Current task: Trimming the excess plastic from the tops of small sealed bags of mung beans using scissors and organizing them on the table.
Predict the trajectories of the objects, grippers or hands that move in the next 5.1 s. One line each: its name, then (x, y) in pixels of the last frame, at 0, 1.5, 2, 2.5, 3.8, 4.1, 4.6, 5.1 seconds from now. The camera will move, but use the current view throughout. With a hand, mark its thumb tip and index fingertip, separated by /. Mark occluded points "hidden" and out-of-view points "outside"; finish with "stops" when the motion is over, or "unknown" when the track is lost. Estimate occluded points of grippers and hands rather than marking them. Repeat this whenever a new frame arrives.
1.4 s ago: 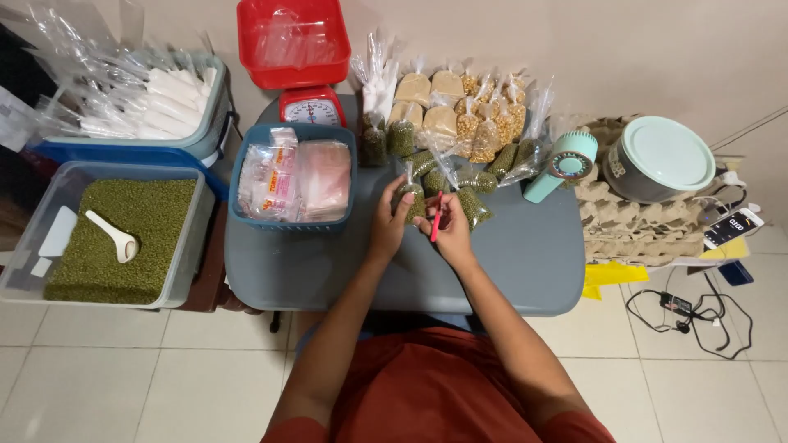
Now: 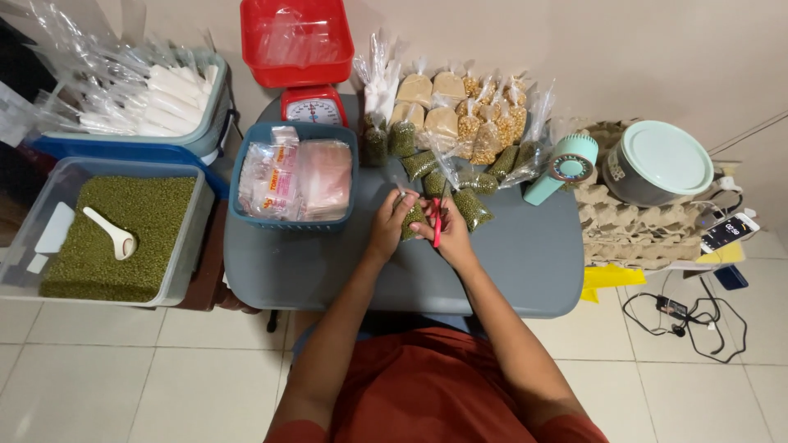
red-handled scissors: (438, 219) (455, 214) (466, 210) (468, 209) (470, 206) (469, 206) (469, 207) (475, 201)
small bag of mung beans: (414, 220) (418, 230) (421, 236) (423, 240) (415, 205) hidden hidden hidden
left hand: (413, 194)/(419, 194) (432, 215)/(428, 207) (438, 221)/(433, 218) (439, 223)/(433, 224) (422, 213)/(413, 184) (401, 188)/(400, 161) (374, 145)/(383, 135) (382, 149)/(389, 133)
right hand: (407, 227)/(426, 212) (427, 209)/(443, 199) (436, 203)/(451, 202) (440, 203)/(454, 203) (452, 196)/(455, 192) (449, 196)/(452, 192) (448, 197)/(452, 193) (454, 198)/(458, 186)

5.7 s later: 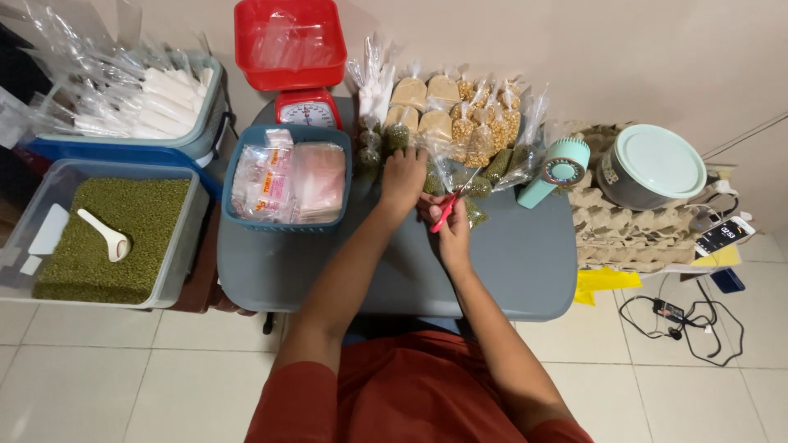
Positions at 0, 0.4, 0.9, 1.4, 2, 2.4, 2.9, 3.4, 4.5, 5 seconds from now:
red-handled scissors: (449, 207) (454, 204) (461, 204) (462, 205) (463, 204) (464, 202) (463, 202) (462, 201) (439, 189) (451, 155)
small bag of mung beans: (415, 167) (416, 183) hidden hidden (400, 220) (402, 227) (408, 233) stops
left hand: (419, 166)/(420, 155) (420, 200)/(405, 172) (431, 229)/(418, 194) (426, 229)/(418, 193) (389, 219)/(399, 201) (410, 228)/(400, 208) (432, 243)/(409, 207) (414, 221)/(392, 194) (424, 210)/(424, 208) (424, 211)/(423, 210)
right hand: (431, 203)/(433, 195) (437, 200)/(442, 192) (447, 198)/(447, 193) (449, 197)/(446, 194) (450, 197)/(448, 194) (450, 196)/(448, 192) (449, 197)/(446, 193) (447, 196)/(445, 193) (416, 195)/(427, 189) (421, 165)/(434, 158)

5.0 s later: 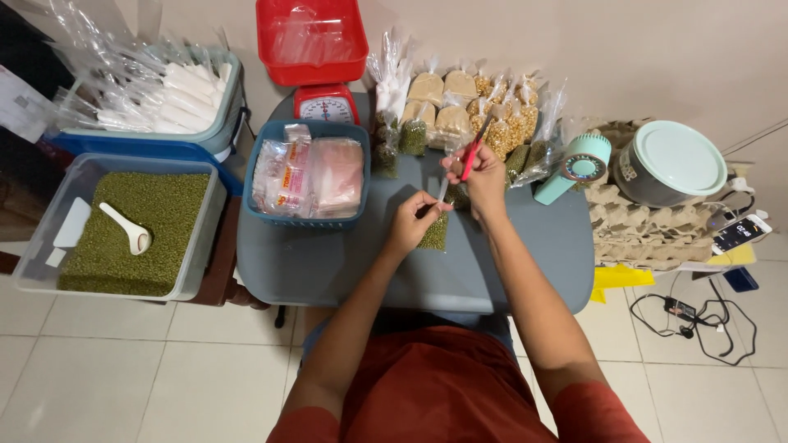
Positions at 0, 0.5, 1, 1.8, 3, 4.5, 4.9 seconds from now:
red-handled scissors: (474, 150) (481, 130) (481, 128) (481, 130) (468, 192) (460, 215) (462, 215)
clear plastic offcut: hidden hidden hidden hidden (441, 159) (345, 21) (319, 16)
left hand: (444, 206)/(443, 205) (443, 207)/(441, 207) (443, 209)/(440, 208) (439, 202)/(446, 186) (426, 200)/(444, 177) (343, 59)/(350, 51) (310, 19)/(317, 27)
right hand: (443, 160)/(456, 153) (448, 139)/(462, 133) (451, 135)/(466, 131) (470, 150)/(479, 130) (473, 204)/(473, 200) (449, 220)/(459, 213) (450, 220)/(460, 214)

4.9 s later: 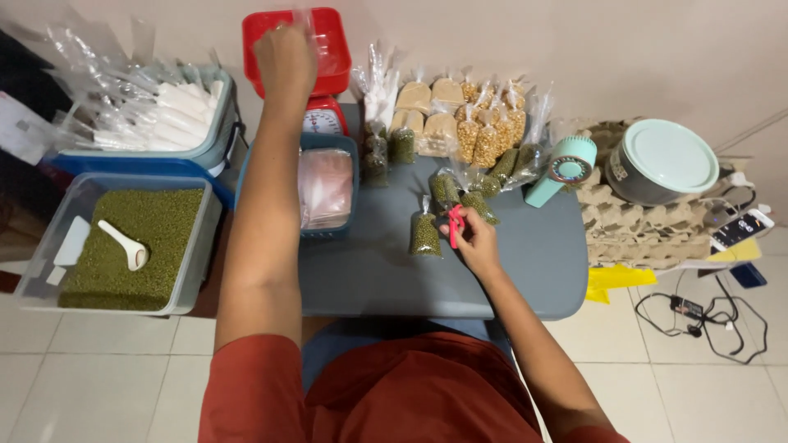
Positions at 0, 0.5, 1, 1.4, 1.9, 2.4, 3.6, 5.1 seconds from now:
red-handled scissors: (454, 221) (464, 219) (475, 217) stops
small bag of mung beans: (425, 235) (425, 235) (425, 233) (425, 231) (425, 228) (419, 230) (421, 233) (415, 149)
left hand: (295, 37)/(303, 44) (370, 60)/(360, 31) (456, 246)/(438, 206) (444, 242)/(436, 205) (434, 242)/(432, 210) (405, 216)/(399, 200) (433, 226)/(406, 201) (422, 157)/(419, 138)
right hand: (443, 227)/(452, 221) (452, 221)/(455, 216) (462, 213)/(461, 205) stops

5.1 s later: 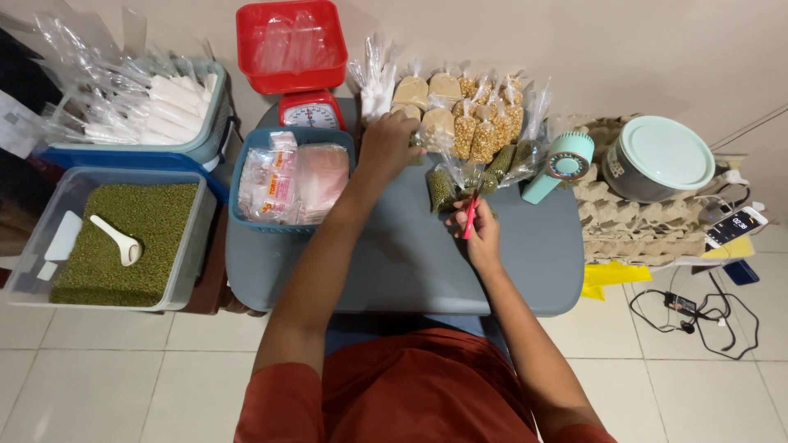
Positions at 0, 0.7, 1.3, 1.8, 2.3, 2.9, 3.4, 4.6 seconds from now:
red-handled scissors: (470, 213) (472, 212) (486, 208) (487, 205) (473, 213) (459, 194) (470, 158) (481, 135)
small bag of mung beans: (412, 144) (402, 159) stops
small bag of mung beans: (440, 190) (440, 190) (439, 193) (423, 215) (434, 233) (434, 239) stops
left hand: (419, 152)/(417, 133) (405, 155)/(403, 133) (451, 182)/(432, 167) (434, 230)/(417, 196) (451, 241)/(442, 208) (442, 212)/(445, 212) (445, 220)/(448, 219) (438, 211)/(440, 206)
right hand: (459, 210)/(457, 205) (459, 209)/(457, 203) (472, 206)/(469, 201) (474, 202)/(470, 198) (449, 211)/(464, 203) (431, 202)/(445, 192) (437, 167)/(452, 161) (451, 147)/(469, 138)

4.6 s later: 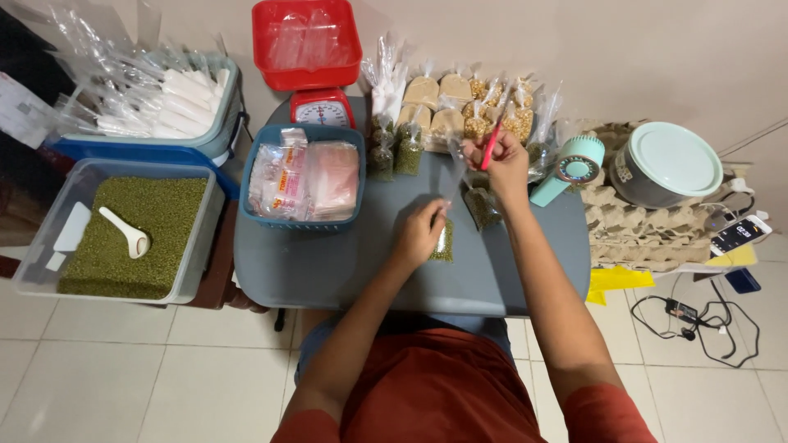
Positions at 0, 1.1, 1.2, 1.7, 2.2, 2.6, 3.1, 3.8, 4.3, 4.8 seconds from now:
red-handled scissors: (494, 137) (501, 204) (501, 205) (501, 204) (500, 204) (499, 205) (503, 204) (494, 205) (476, 202) (472, 200)
small bag of mung beans: (442, 241) (438, 224) (433, 226) (436, 232) (438, 237) stops
left hand: (447, 212)/(449, 206) (444, 210)/(434, 192) (436, 210)/(423, 194) (459, 230)/(439, 195) (472, 243)/(448, 205) (441, 219)/(433, 204) (440, 206)/(448, 190) (429, 208)/(445, 186) stops
right hand: (463, 148)/(482, 140) (477, 198)/(490, 196) (478, 197)/(491, 196) (478, 197)/(490, 196) (478, 198)/(489, 197) (477, 198)/(488, 197) (484, 197)/(490, 188) (501, 216)/(502, 216) (484, 214)/(486, 212) (482, 207)/(480, 207)

